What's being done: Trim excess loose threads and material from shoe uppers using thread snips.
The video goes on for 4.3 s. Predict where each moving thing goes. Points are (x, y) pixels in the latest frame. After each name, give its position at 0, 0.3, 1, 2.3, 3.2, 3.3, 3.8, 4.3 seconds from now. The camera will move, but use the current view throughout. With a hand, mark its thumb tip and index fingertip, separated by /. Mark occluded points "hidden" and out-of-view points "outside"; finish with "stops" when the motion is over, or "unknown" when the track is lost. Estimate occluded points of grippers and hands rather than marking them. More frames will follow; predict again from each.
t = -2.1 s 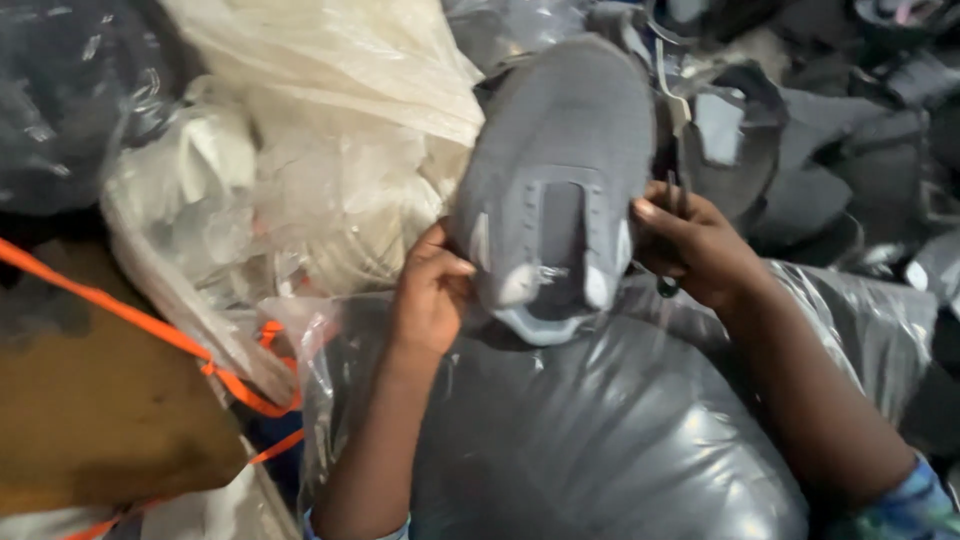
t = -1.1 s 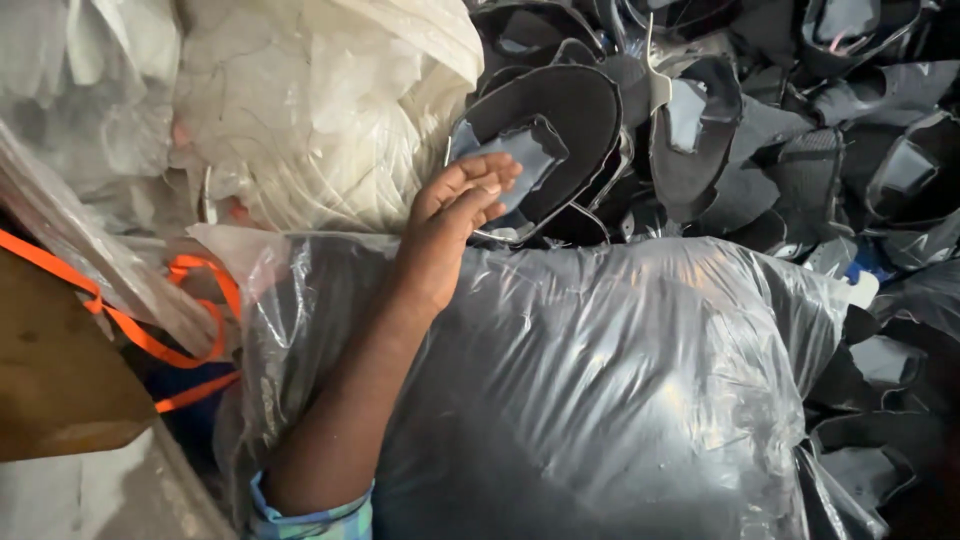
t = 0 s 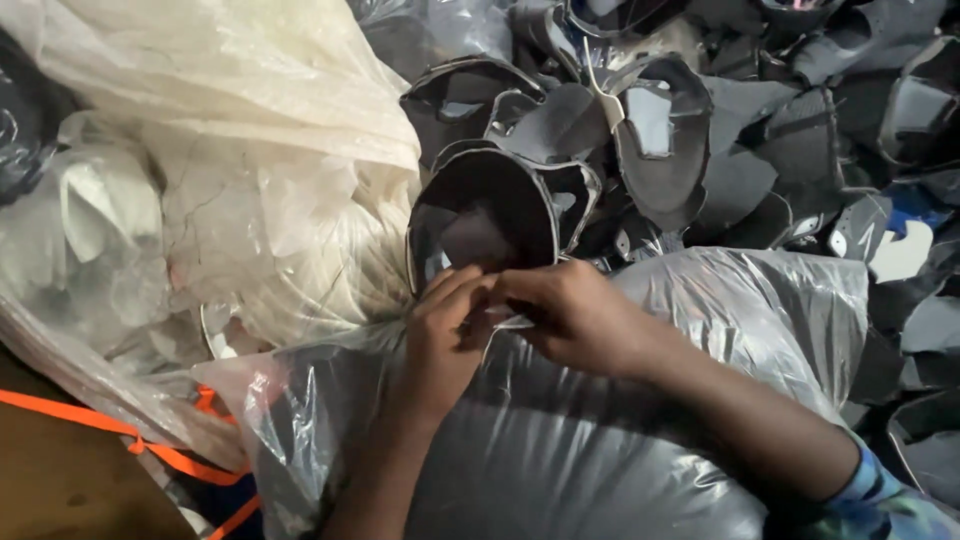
grey shoe upper: (483, 233) (527, 262) (530, 309) (532, 310) (467, 230) (472, 226) (461, 237) (484, 249)
thread snips with green end: (513, 320) (549, 385) (540, 328) hidden (604, 241) (601, 242) (578, 247) (567, 277)
left hand: (492, 302)/(490, 273) (508, 312)/(522, 311) (516, 300)/(500, 307) (340, 247)/(298, 252) (388, 273)/(384, 252) (428, 289)/(393, 230) (435, 295)/(419, 233) (437, 296)/(433, 239)
right hand: (519, 329)/(491, 300) (561, 397)/(518, 308) (548, 341)/(533, 310) (546, 345)/(538, 322) (563, 256)/(552, 232) (558, 261)/(549, 236) (550, 266)/(541, 230) (561, 256)/(545, 253)

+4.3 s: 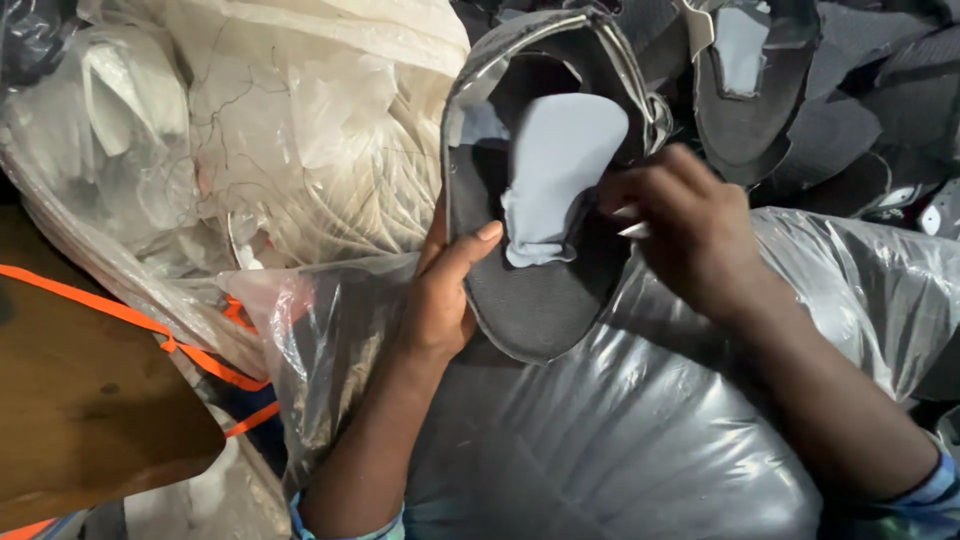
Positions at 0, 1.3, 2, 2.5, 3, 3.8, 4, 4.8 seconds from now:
grey shoe upper: (543, 187) (555, 165) (609, 151) (580, 159) (584, 195) (563, 241) (557, 253) (554, 257)
thread snips with green end: (638, 229) (692, 191) (720, 171) (687, 206) (671, 217) (648, 233) (635, 238) (581, 255)
left hand: (488, 231)/(491, 167) (498, 293)/(514, 157) (517, 246)/(491, 267) (498, 250)/(508, 187) (571, 291)/(555, 211) (577, 260)/(542, 236) (565, 243)/(546, 241) (546, 237)/(536, 228)
right hand: (634, 206)/(617, 199) (649, 176)/(658, 193) (684, 146)/(705, 167) (657, 165)/(661, 181) (615, 237)/(593, 205) (611, 265)/(614, 258) (628, 275)/(636, 231) (601, 276)/(589, 252)

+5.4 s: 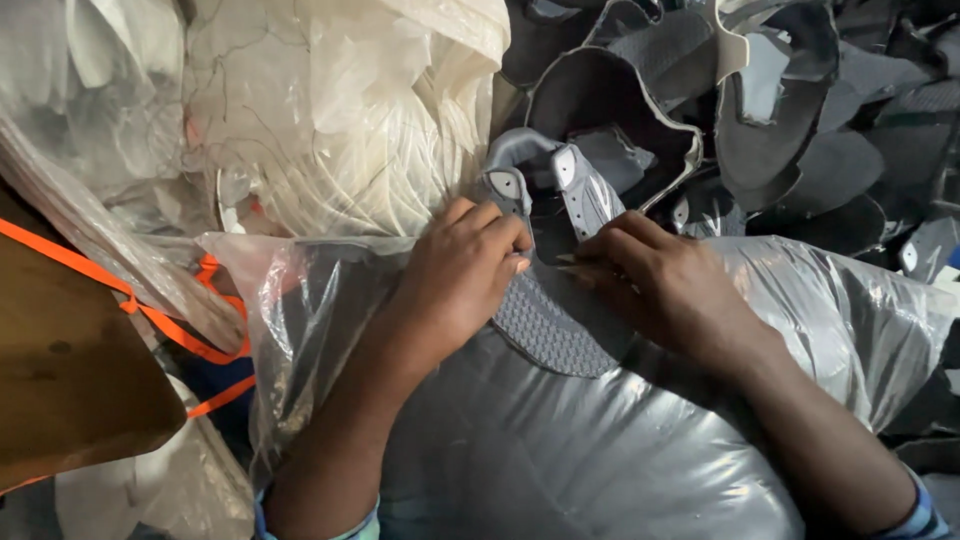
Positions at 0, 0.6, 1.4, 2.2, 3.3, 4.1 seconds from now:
grey shoe upper: (555, 258) (553, 256) (605, 245) (567, 269) (535, 193) (561, 206)
thread snips with green end: (570, 261) (607, 239) (656, 209) (685, 262) (731, 234) (680, 240)
left hand: (522, 262)/(519, 251) (555, 267)/(545, 257) (555, 230)/(519, 172) (474, 245)/(483, 227) (564, 297)/(559, 271) (544, 281)/(527, 270)
right hand: (590, 288)/(593, 260) (582, 290)/(579, 259) (602, 239)/(616, 197) (625, 273)/(623, 248) (691, 234)/(658, 184) (631, 269)/(622, 199)

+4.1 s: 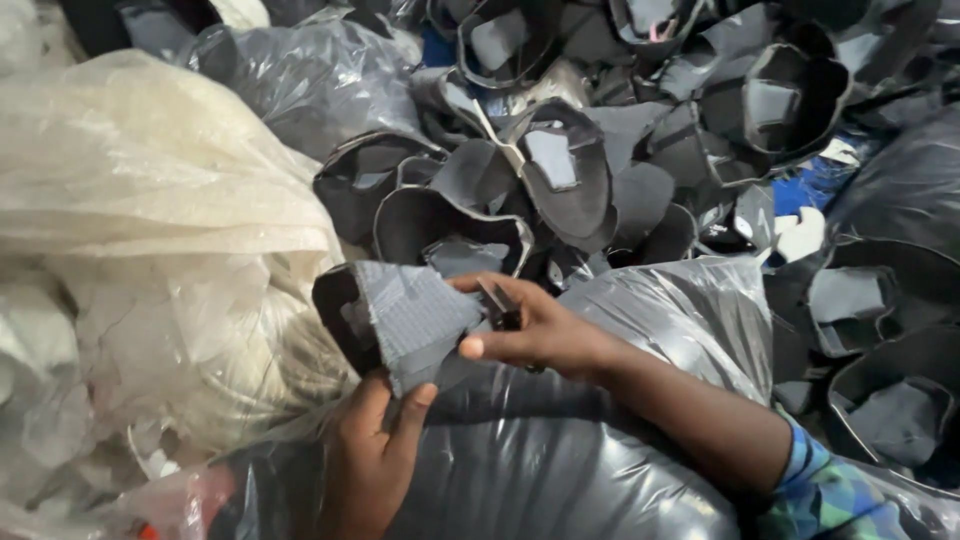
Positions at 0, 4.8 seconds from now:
grey shoe upper: (402, 320) (411, 231)
thread snips with green end: (498, 303) (522, 266)
right hand: (467, 346)/(446, 291) (500, 203)/(505, 212)

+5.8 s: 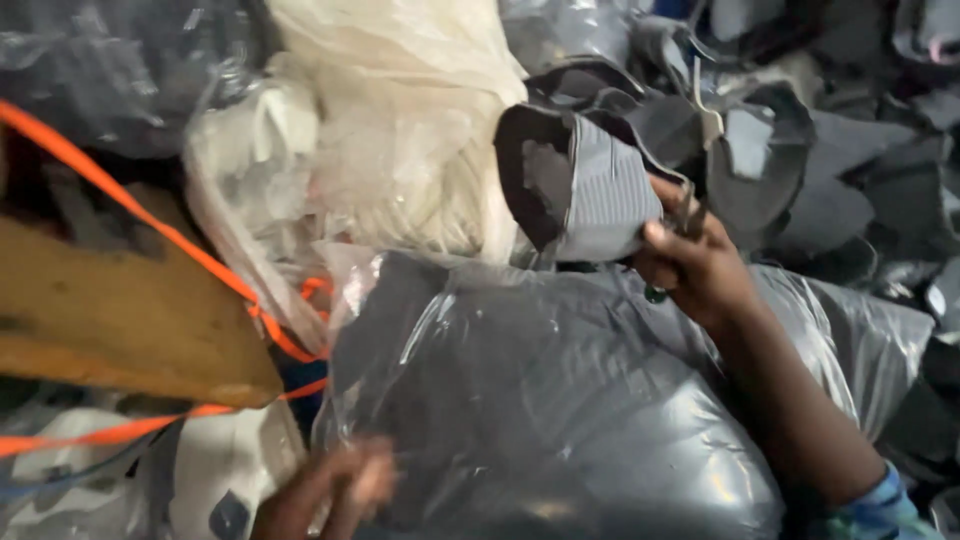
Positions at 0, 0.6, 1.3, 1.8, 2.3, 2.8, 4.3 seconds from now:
grey shoe upper: (582, 183) (555, 136) (547, 146) (608, 182) (567, 180) (567, 197) (605, 162)
thread snips with green end: (675, 237) hidden hidden (678, 224) (662, 216) (677, 232) (693, 235)
left hand: (397, 475)/(375, 384) (531, 196)/(541, 165) (532, 214)/(529, 176) (575, 257)/(583, 239) (525, 243)/(531, 211) (501, 224)/(514, 192) (565, 233)/(538, 193)
right hand: (649, 228)/(633, 180) (624, 269)/(623, 216) (627, 261)/(623, 224) (652, 223)/(664, 205) (647, 209)/(657, 187) (662, 207)/(647, 220) (666, 210)/(657, 187)

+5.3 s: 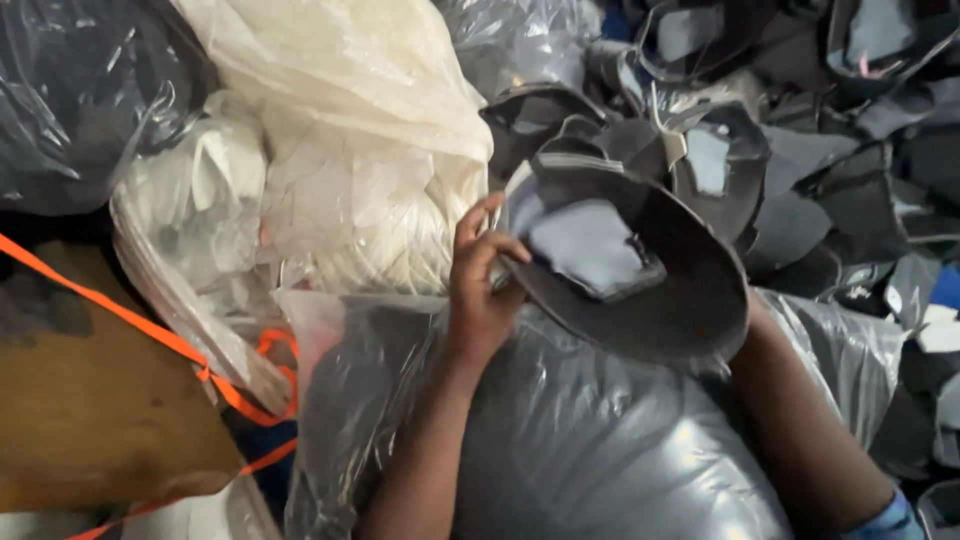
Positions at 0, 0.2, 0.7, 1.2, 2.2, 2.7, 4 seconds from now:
grey shoe upper: (618, 258) (584, 243) (556, 223) (557, 229) (543, 213) (578, 186) hidden
thread snips with green end: hidden hidden (658, 268) (647, 276) (650, 260) (667, 249) hidden
left hand: (522, 273)/(519, 247) (489, 262)/(509, 257) (504, 256)/(523, 228) (501, 292)/(525, 257) (490, 249)/(516, 233) (536, 264)/(538, 248) (612, 328)/(609, 304)
right hand: (655, 233)/(629, 257) (680, 203)/(629, 221) (621, 262)/(623, 259) (599, 277)/(609, 298) (615, 260)/(605, 229) (627, 257)/(634, 230) (905, 326)/(873, 288)

